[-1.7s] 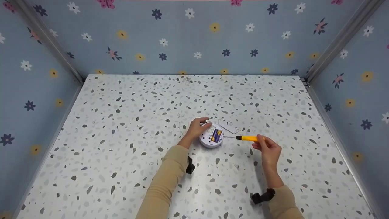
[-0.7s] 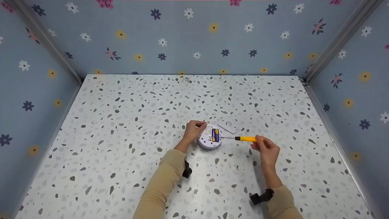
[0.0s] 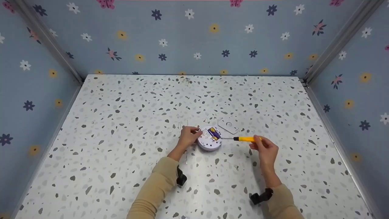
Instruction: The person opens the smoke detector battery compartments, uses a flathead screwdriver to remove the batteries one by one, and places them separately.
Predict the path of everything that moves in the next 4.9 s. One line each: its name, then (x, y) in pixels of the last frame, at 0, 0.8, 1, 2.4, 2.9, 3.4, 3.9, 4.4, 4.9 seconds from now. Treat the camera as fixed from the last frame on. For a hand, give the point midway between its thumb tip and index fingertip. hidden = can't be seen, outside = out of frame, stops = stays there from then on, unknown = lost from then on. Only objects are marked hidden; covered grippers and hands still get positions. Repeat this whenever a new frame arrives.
yellow-handled screwdriver: (242, 139) (240, 137) (239, 136) (231, 132) (232, 130) (234, 130) (237, 131) stops
left hand: (196, 128) (196, 136) (196, 137) stops
right hand: (251, 133) (248, 131) (247, 130) (233, 125) (233, 122) (238, 120) (244, 122) (245, 125) (245, 126)

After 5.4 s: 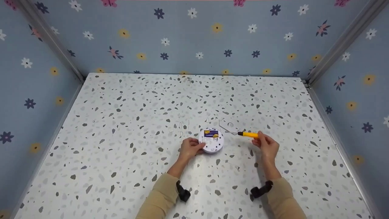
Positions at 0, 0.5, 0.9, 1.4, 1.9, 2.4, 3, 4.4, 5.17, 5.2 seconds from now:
yellow-handled screwdriver: (246, 134) (255, 133) (260, 130) (260, 129) (258, 131) (255, 133) stops
right hand: (254, 129) (264, 130) (269, 127) (269, 127) (264, 130) (261, 136) (259, 137) (233, 132) (219, 131) (219, 132)

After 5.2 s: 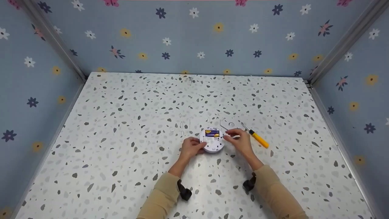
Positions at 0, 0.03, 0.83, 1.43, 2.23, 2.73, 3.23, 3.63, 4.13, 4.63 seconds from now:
purple and yellow battery: (212, 135) (212, 135) (213, 135) (213, 135) (213, 135) (213, 135) (213, 135) (215, 135) (219, 136) (230, 137)
purple and yellow battery: (212, 131) (212, 131) (212, 131) (212, 131) (212, 131) (212, 131) (212, 131) (198, 140) stops
right hand: (220, 131) (220, 131) (214, 132) (213, 132) (213, 132) (214, 132) (215, 132) (215, 132) (220, 133) (231, 134)

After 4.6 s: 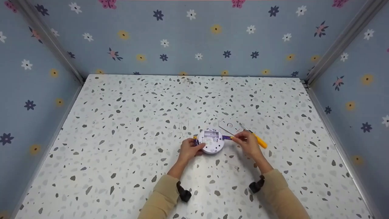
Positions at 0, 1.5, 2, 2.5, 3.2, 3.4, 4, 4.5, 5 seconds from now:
purple and yellow battery: (228, 138) (238, 144) stops
left hand: (197, 140) (196, 140) (196, 140) (193, 140) (189, 142) (189, 142) (190, 141) (193, 141) (195, 140)
right hand: (229, 135) (238, 141) (239, 142) (239, 142) (233, 141) (232, 142) (227, 144) stops

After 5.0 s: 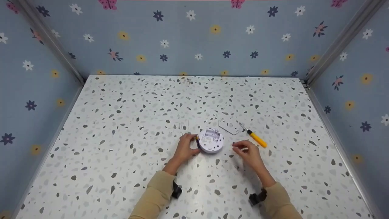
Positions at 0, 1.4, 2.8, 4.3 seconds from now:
purple and yellow battery: (198, 142) (203, 153) (229, 158) (235, 156)
left hand: (195, 139) (200, 152) (226, 158) (231, 156)
right hand: (229, 144) (246, 134) (235, 127) (227, 124)

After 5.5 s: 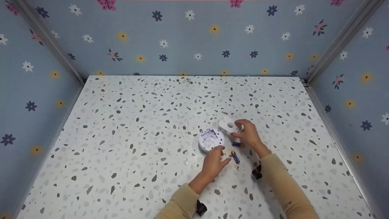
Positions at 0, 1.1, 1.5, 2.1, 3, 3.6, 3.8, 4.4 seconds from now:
white detector cover plate: (229, 125) (221, 134) (217, 137) (212, 137) stops
left hand: (223, 150) (206, 144) (201, 139) (197, 131) stops
right hand: (228, 125) (221, 135) (217, 138) (212, 137) (211, 138) (210, 138) (210, 139) (216, 132)

